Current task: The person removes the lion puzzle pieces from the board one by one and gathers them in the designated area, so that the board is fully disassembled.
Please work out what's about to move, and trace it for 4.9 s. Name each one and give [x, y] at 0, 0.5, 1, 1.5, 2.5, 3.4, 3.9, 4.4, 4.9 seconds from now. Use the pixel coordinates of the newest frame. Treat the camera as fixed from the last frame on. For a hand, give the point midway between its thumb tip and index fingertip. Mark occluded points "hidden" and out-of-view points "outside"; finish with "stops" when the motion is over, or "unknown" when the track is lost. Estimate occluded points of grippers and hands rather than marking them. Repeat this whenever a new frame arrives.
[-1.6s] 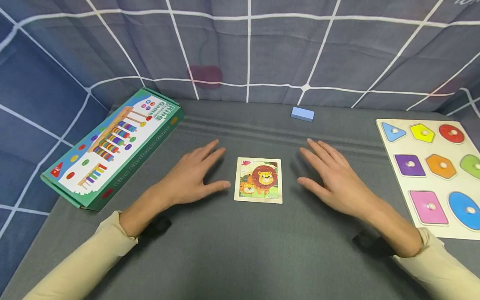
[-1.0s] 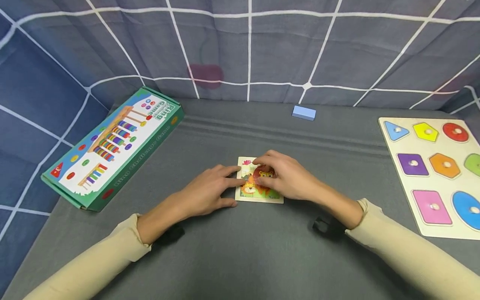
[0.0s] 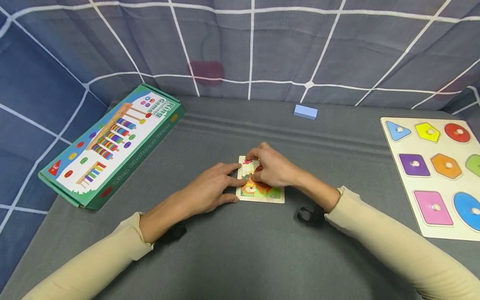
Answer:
cream puzzle piece with pink bird: [247, 165] [248, 164] [248, 164] [248, 166] [248, 166] [270, 173] [281, 176] [299, 176] [306, 172]
right hand: [247, 170] [245, 168] [246, 165] [247, 166] [247, 165] [268, 176] [278, 178] [293, 182] [297, 176]

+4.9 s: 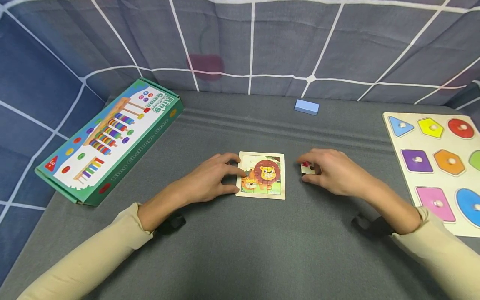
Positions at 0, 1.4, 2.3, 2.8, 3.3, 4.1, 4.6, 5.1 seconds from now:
cream puzzle piece with red lion mane: [262, 162] [262, 162] [262, 162] [260, 163] [262, 162] [266, 159] [275, 162] [285, 167]
right hand: [298, 172] [288, 169] [254, 171] [252, 171] [256, 166] [256, 158] [267, 164] [280, 169]

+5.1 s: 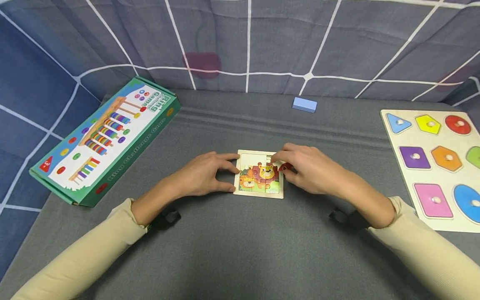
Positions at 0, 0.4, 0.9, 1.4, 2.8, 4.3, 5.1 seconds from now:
cream puzzle piece with red lion mane: [283, 166] [299, 166] [317, 167] [325, 168] [328, 168] stops
right hand: [278, 167] [292, 167] [308, 167] [318, 169] [323, 170] [268, 172] [266, 171]

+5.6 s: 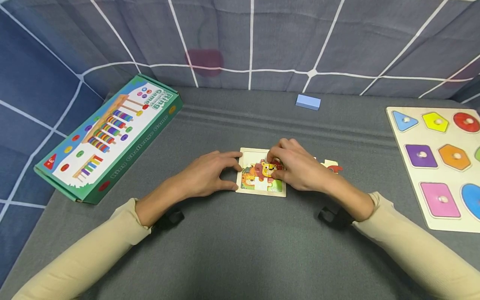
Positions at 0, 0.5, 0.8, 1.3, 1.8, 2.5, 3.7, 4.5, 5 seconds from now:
right hand: [268, 170] [271, 164] stops

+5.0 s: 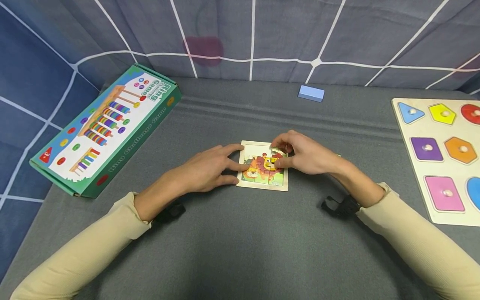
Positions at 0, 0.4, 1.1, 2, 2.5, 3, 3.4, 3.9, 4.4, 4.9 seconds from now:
puzzle piece with leaves and lion ear: [278, 154] [277, 153] [277, 153] [278, 154] [279, 155] [282, 155] [299, 157] [324, 160] [343, 163] [353, 162]
right hand: [272, 156] [272, 152] [274, 148] [276, 150] [275, 155] [279, 152] [295, 154] [322, 155] [343, 158] [354, 157]

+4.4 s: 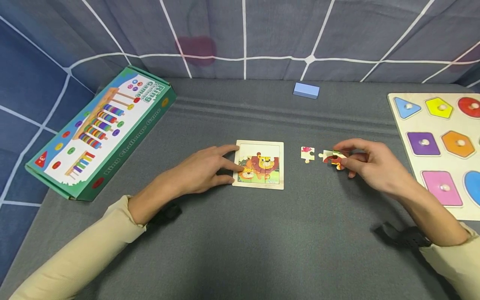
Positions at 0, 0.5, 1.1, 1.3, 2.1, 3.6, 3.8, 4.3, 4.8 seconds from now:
puzzle piece with leaves and lion ear: [338, 160] [348, 159] [352, 159] stops
left hand: [237, 177] [237, 177] [237, 177] [238, 175] [237, 170] stops
right hand: [338, 155] [350, 154] [353, 157] [353, 158] [351, 160] [250, 171] [248, 166] stops

